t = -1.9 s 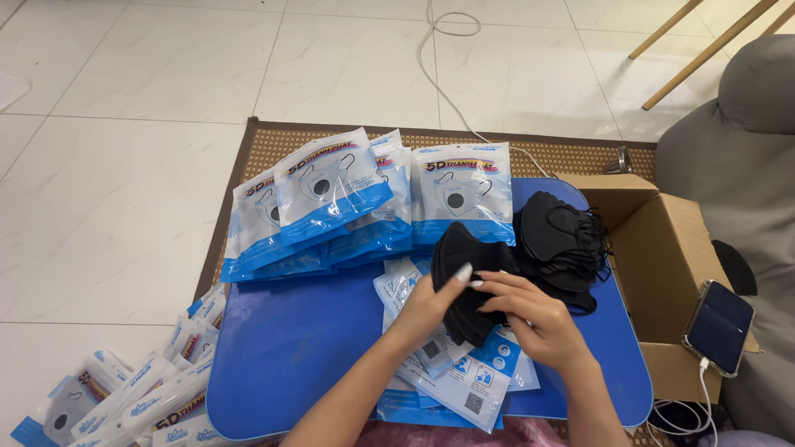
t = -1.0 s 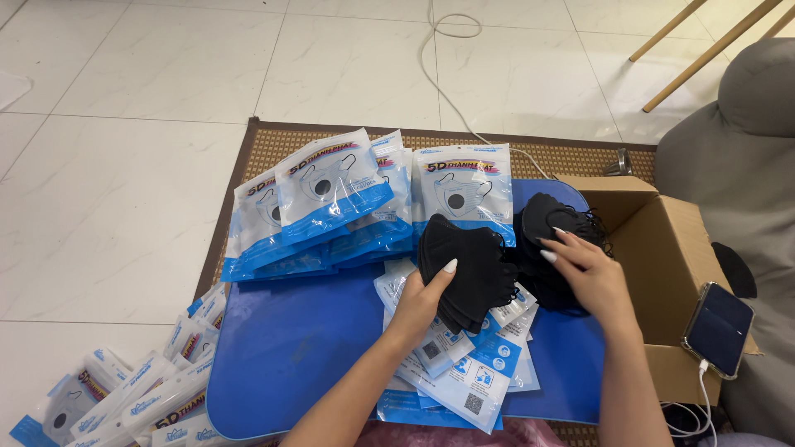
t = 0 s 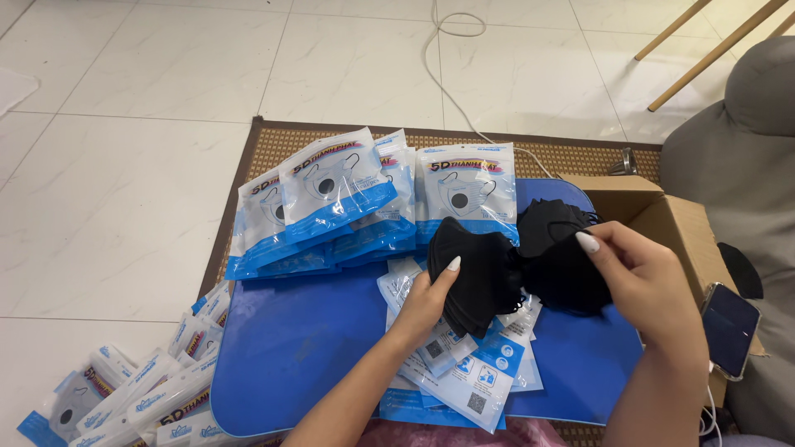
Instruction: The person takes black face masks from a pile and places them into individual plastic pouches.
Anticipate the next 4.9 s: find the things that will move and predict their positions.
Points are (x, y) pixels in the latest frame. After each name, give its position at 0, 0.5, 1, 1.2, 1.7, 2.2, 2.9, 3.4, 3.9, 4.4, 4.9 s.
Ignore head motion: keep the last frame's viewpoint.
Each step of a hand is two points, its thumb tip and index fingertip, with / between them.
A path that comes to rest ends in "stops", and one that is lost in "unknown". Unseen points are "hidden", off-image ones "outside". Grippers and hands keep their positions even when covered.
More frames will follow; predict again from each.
black face mask: (566, 271) (487, 288) hidden hidden hidden hidden hidden hidden hidden hidden hidden
black face mask: hidden hidden hidden hidden hidden (547, 252) (626, 223) (475, 261) hidden hidden hidden
black face mask: hidden hidden hidden hidden hidden hidden hidden hidden (551, 254) (589, 235) (478, 266)
left hand: (458, 260)/(472, 275) (476, 273)/(483, 283) (452, 255)/(466, 261) (453, 254)/(466, 260) (452, 260)/(459, 251) (453, 261)/(460, 252) (453, 262)/(461, 253) (451, 254)/(466, 256) (453, 257)/(458, 255) (454, 261)/(457, 247) (448, 254)/(470, 252)
right hand: (586, 239)/(581, 256) (484, 247)/(476, 229) (550, 260)/(557, 230) (571, 247)/(564, 237) (596, 232)/(593, 224) (545, 290)/(543, 251) (657, 248)/(655, 283) (503, 308)/(472, 291) (539, 296)/(547, 255) (617, 261)/(611, 275) (511, 295)/(475, 283)

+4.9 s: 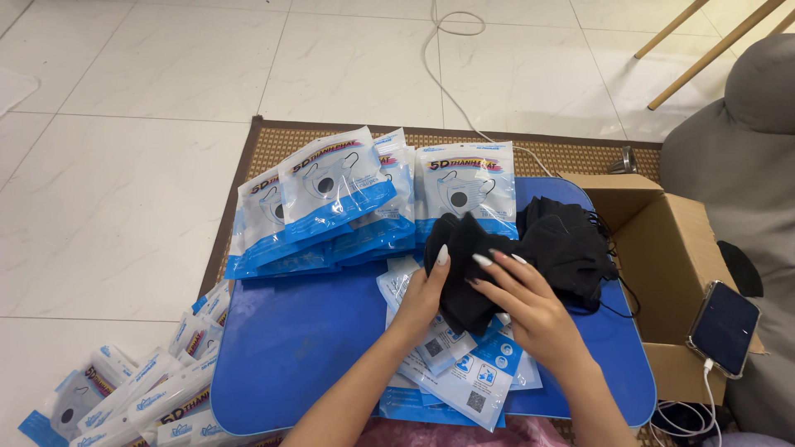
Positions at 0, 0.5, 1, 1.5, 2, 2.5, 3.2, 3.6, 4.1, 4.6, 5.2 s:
stack of black face masks: (472, 271) (467, 267) (468, 268) (472, 270) (475, 274) (475, 274) (483, 282) (466, 296) (439, 261) (461, 296) (479, 294)
left hand: (447, 251)/(470, 250) (455, 253)/(467, 262) (456, 254)/(466, 261) (457, 260)/(461, 254) (460, 264)/(465, 256) (458, 263)/(466, 255) (480, 284)/(482, 280) (462, 325)/(464, 274) (435, 277)/(434, 259) (470, 304)/(467, 277) (496, 296)/(467, 238)
right hand: (511, 293)/(474, 281) (535, 292)/(550, 245) (552, 286)/(546, 258) (596, 275)/(594, 260) (530, 301)/(543, 245) (630, 299)/(632, 277) (496, 275)/(509, 232) (478, 317)/(480, 255) (534, 301)/(536, 278) (479, 322)/(490, 272) (496, 311)/(485, 271)

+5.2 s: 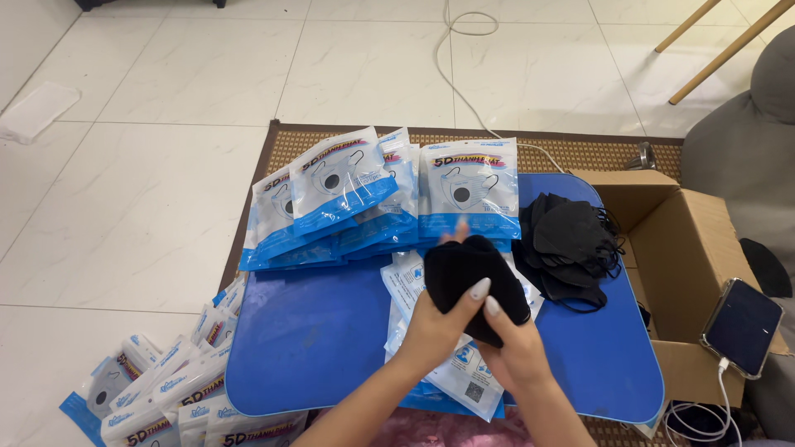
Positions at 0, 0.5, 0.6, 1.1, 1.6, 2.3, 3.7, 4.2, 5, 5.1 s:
stack of black face masks: (473, 283) (610, 272) (619, 273) (637, 278) (535, 327) (511, 343) (513, 338) (505, 333) hidden hidden
blue and white plastic pouch: (410, 292) (458, 292) (458, 291) (425, 316) (414, 309) (412, 318) (416, 317) (418, 312) (460, 308) (464, 299)
left hand: (484, 283)/(461, 228) (444, 349)/(461, 326) (435, 346)/(457, 327) (376, 365)/(392, 318) (450, 337)/(453, 313) (457, 335)/(458, 323) (455, 328)/(454, 331) (470, 327)/(468, 327) (526, 361)/(510, 359) (540, 403)/(520, 365)
right hand: (490, 300)/(483, 264) (625, 284)/(615, 258) (634, 283)/(624, 256) (648, 290)/(651, 259) (546, 326)/(531, 309) (515, 340)/(508, 333) (523, 333)/(514, 325) (505, 334)/(492, 317) (518, 364)/(492, 328) (514, 336)/(501, 311)

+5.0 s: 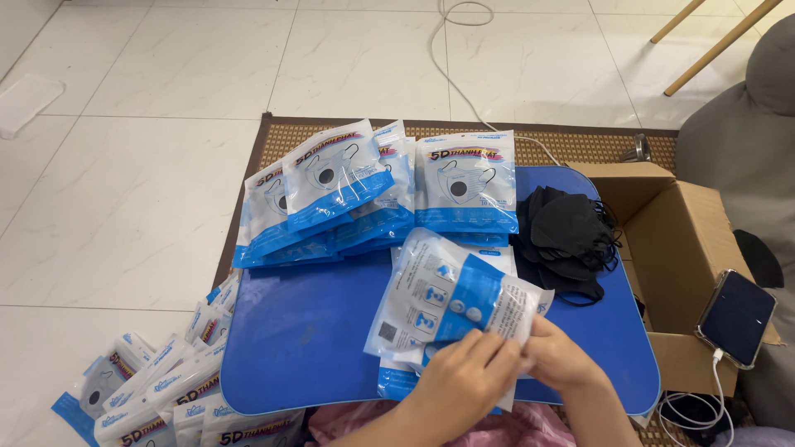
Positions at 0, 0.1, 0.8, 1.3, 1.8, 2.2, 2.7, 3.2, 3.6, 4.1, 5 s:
blue and white plastic pouch: (457, 304) (462, 296) (433, 275) (500, 190) (468, 178) stops
small stack of black face masks: hidden hidden hidden hidden hidden (558, 223) (604, 210) (500, 298) (488, 288) (486, 285) (493, 296)
left hand: (525, 359)/(509, 357) (540, 401)/(519, 363) (397, 312)/(408, 270) (388, 292)/(402, 282) (380, 298)/(395, 290) (434, 279)/(450, 267) (480, 273)/(495, 276) (490, 287)/(498, 304) (474, 270)/(484, 276) (472, 269)/(483, 273) (481, 277)/(473, 302)
right hand: (515, 359)/(490, 323) (512, 331)/(498, 307) (546, 317)/(605, 232) (507, 191)/(526, 173) (559, 157)/(578, 134) (528, 251)/(567, 213) (633, 215)/(638, 256) (523, 258)/(514, 248) (538, 240)/(554, 213) (608, 223)/(608, 218) (514, 263)/(511, 265)

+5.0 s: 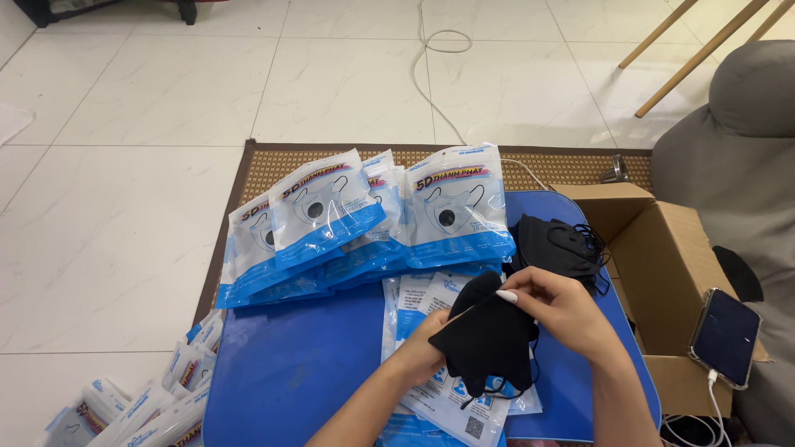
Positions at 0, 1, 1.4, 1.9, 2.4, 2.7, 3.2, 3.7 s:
black face mask: hidden hidden (549, 249) (549, 255) (617, 240) (573, 333) (489, 334) hidden
left hand: (474, 309)/(467, 336) (475, 310)/(484, 315) (473, 305)/(462, 325) (470, 302)/(472, 316) (466, 297)/(472, 316) (472, 303)/(465, 329) (471, 302)/(481, 308) (460, 295)/(472, 300)
right hand: (506, 294)/(503, 296) (506, 273)/(501, 255) (528, 285)/(545, 249) (547, 293)/(545, 260) (671, 241)/(673, 234) (585, 281)/(570, 265) (518, 265)/(511, 247) (534, 292)/(552, 258)

